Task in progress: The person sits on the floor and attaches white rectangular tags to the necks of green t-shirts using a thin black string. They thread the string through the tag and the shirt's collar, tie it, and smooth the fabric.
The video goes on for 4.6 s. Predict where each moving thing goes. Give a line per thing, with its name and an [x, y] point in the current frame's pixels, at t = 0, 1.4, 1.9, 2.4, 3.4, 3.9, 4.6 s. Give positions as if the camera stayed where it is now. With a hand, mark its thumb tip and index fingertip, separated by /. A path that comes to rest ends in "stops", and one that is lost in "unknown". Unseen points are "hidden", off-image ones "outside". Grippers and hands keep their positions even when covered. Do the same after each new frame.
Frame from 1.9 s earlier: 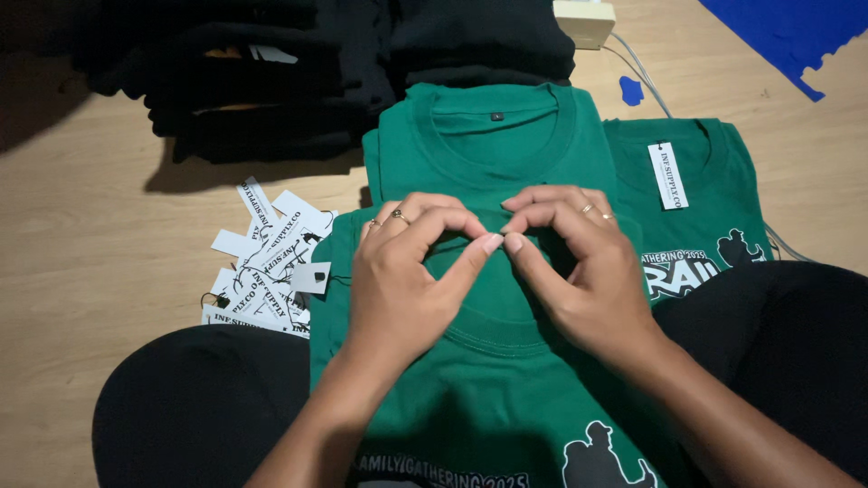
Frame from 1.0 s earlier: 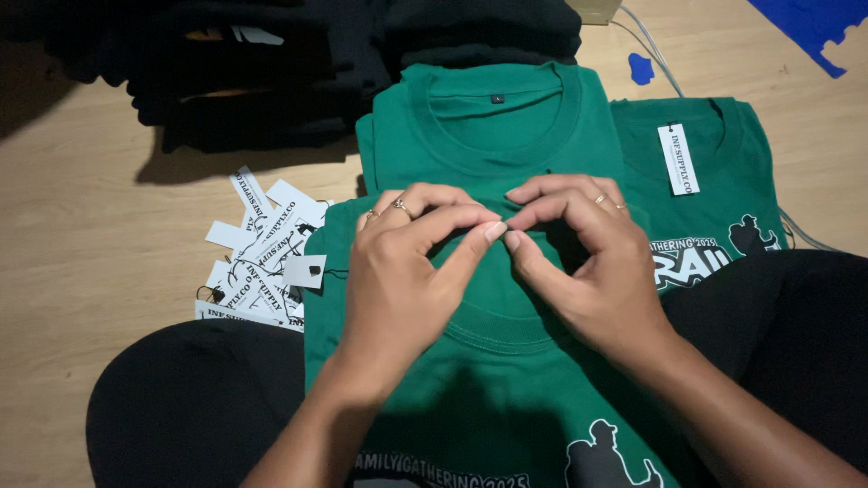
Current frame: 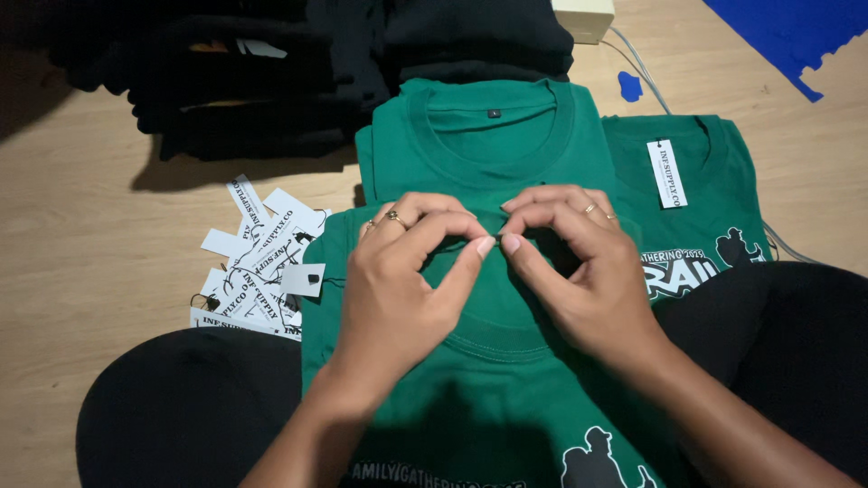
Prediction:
left hand: [484, 240]/[479, 239] [487, 250]/[497, 243] [496, 237]/[488, 246] [488, 242]/[489, 241] [487, 251]/[489, 243] [486, 249]/[487, 247] [436, 254]/[390, 269]
right hand: [507, 238]/[508, 243] [499, 253]/[515, 253] [509, 248]/[502, 241] [513, 240]/[509, 237] [516, 237]/[516, 242] [534, 227]/[528, 228] [538, 214]/[528, 228]

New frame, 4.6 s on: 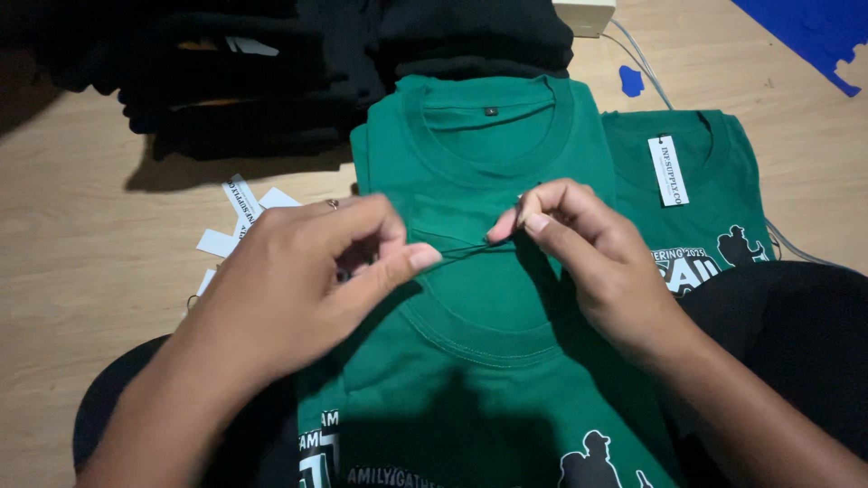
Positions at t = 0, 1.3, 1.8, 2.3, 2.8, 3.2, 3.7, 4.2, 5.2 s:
white hang tag with black string: hidden [493, 377] [484, 368] [478, 351] [470, 336] [479, 344] [484, 336] [468, 320] [473, 342]
folded green printed t-shirt: [486, 409] [489, 414] [483, 409] [480, 412] [483, 411] [483, 414] [485, 406] [483, 410] [488, 427]
left hand: [428, 260]/[381, 275] [490, 243]/[490, 224] [486, 236]/[486, 227] [477, 240]/[481, 229] [520, 302]/[468, 282] [477, 269]/[471, 276] [493, 267]/[474, 273] [464, 268]/[464, 245] [523, 347]/[508, 347]
right hand: [533, 217]/[523, 231] [540, 339]/[541, 361] [501, 274]/[514, 244] [531, 287]/[532, 292] [550, 258]/[527, 277] [511, 281]/[515, 258] [509, 259]/[503, 259] [597, 343]/[554, 318] [556, 308]/[533, 263]

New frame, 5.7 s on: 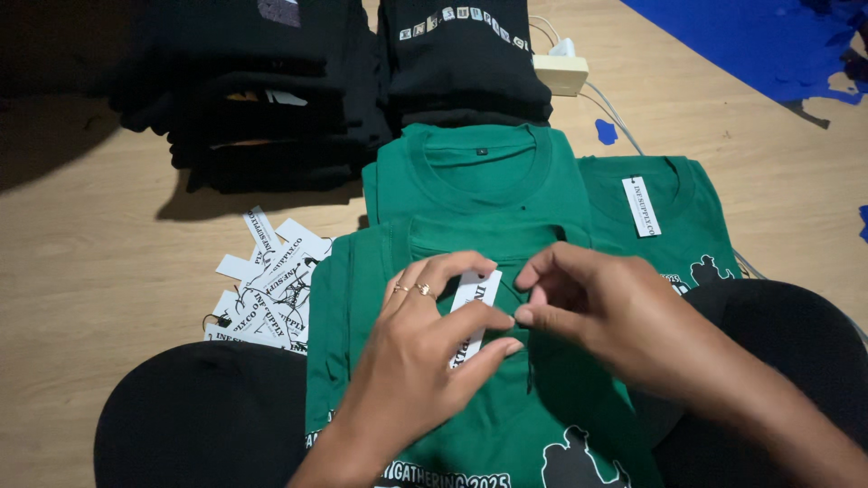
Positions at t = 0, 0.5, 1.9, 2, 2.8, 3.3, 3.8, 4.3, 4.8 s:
white hang tag with black string: [465, 329] [465, 327] [466, 333] [470, 336] [469, 337] [487, 331] [490, 328] [488, 326] [463, 323]
left hand: [514, 342]/[502, 329] [517, 348]/[514, 337] [523, 336]/[515, 334] [528, 345]/[521, 331] [490, 346]/[524, 297] [504, 355]/[491, 283] [507, 357]/[494, 280] [504, 355]/[491, 276] [395, 253]/[386, 204]
right hand: [518, 315]/[523, 302] [511, 331]/[513, 339] [530, 368]/[538, 350] [526, 356]/[553, 362] [541, 368]/[545, 325] [540, 363]/[533, 341] [532, 372]/[545, 367] [535, 313]/[531, 271] [555, 233]/[559, 221]

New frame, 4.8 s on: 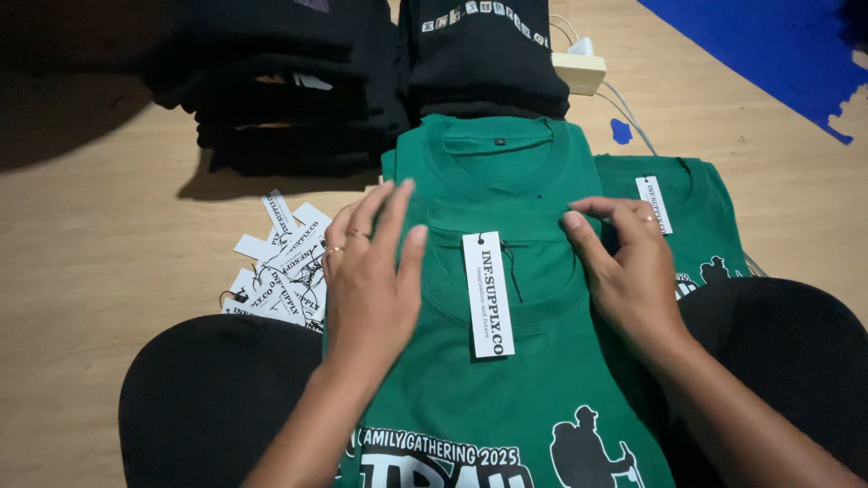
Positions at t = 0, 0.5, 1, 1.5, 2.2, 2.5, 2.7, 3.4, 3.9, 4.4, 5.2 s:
white hang tag with black string: [488, 294] [488, 294] [497, 331] [494, 346] [489, 345] [504, 347] [492, 350] [497, 407] [504, 376] [505, 384] [498, 382]
folded green printed t-shirt: [491, 375] [498, 359] [499, 389] [499, 392] [497, 387] [497, 390] [496, 389] [500, 402] [499, 389] stops
left hand: [417, 231]/[411, 183] [404, 199]/[389, 197] [504, 292]/[483, 239] [484, 313]/[471, 247] [482, 329]/[472, 257] [508, 328]/[474, 252] [517, 332]/[496, 266] [518, 448]/[489, 269] [471, 299]/[501, 259] [492, 305]/[493, 281] [499, 312]/[476, 288]
right hand: [571, 220]/[575, 210] [560, 186]/[580, 180] [520, 274]/[511, 230] [521, 299]/[505, 248] [502, 319]/[499, 277] [526, 303]/[513, 288] [521, 297]/[514, 289] [533, 299]/[514, 284] [529, 294]/[507, 268] [524, 301]/[523, 294] [521, 305]/[527, 306]

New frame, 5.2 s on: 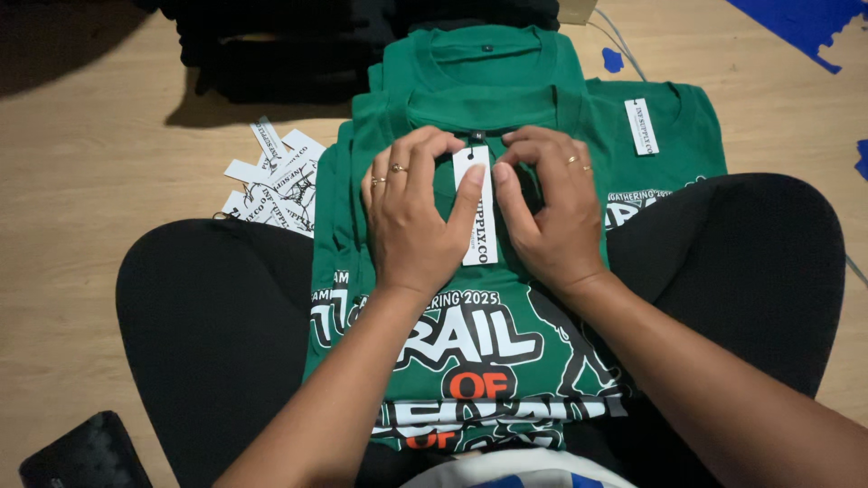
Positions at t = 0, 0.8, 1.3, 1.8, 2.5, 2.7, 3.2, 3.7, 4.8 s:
white hang tag with black string: [475, 205] [496, 198] [484, 188] [484, 185] [480, 193] [460, 195] [459, 182] [465, 180] [456, 181]
left hand: [480, 169]/[458, 149] [476, 139]/[462, 153] [466, 130]/[453, 147] [488, 146]/[460, 143] [458, 147]/[454, 151] [452, 137]/[453, 144] [446, 127]/[454, 143] [448, 126]/[453, 146] [455, 126]/[452, 145]
right hand: [501, 165]/[507, 167] [505, 176]/[499, 169] [496, 202]/[495, 194] [493, 200]/[510, 217] [497, 201]/[494, 151] [486, 200]/[476, 139] [487, 202]/[465, 145] [471, 196]/[476, 174] [468, 196]/[466, 171]

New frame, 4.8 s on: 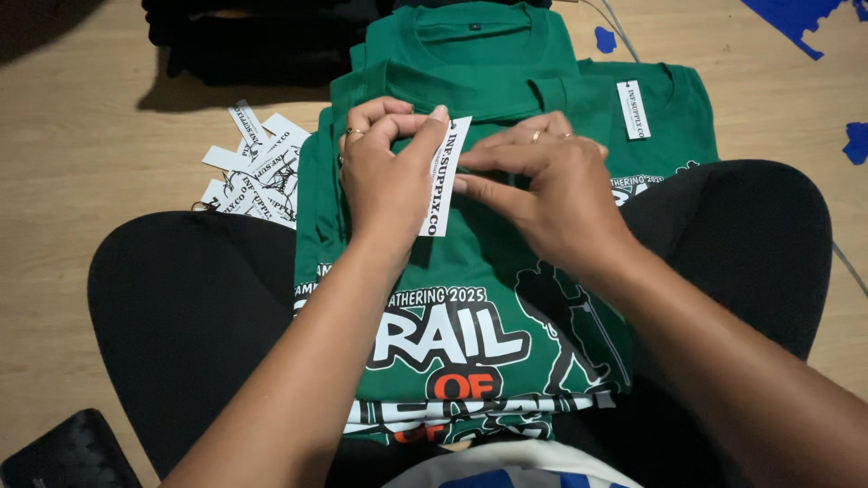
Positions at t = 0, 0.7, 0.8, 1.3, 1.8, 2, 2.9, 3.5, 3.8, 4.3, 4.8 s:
white hang tag with black string: [441, 176] [459, 160] stops
left hand: [442, 112]/[439, 132] [424, 99]/[421, 116] [405, 98]/[406, 101] [371, 79]/[353, 89] [444, 134]/[414, 88] [434, 162]/[409, 92] [347, 150]/[336, 148] [323, 133]/[325, 151] [356, 74]/[346, 77] [356, 60]/[335, 45] [458, 97]/[450, 104]
right hand: [455, 188]/[453, 161] [573, 95]/[574, 89] [573, 98]/[576, 73] [558, 72]/[564, 75] [481, 131]/[474, 95] [505, 145]/[495, 88] [600, 132]/[584, 135] [600, 114]/[586, 145] [582, 79]/[577, 82] [601, 105]/[581, 39] [499, 107]/[488, 98]

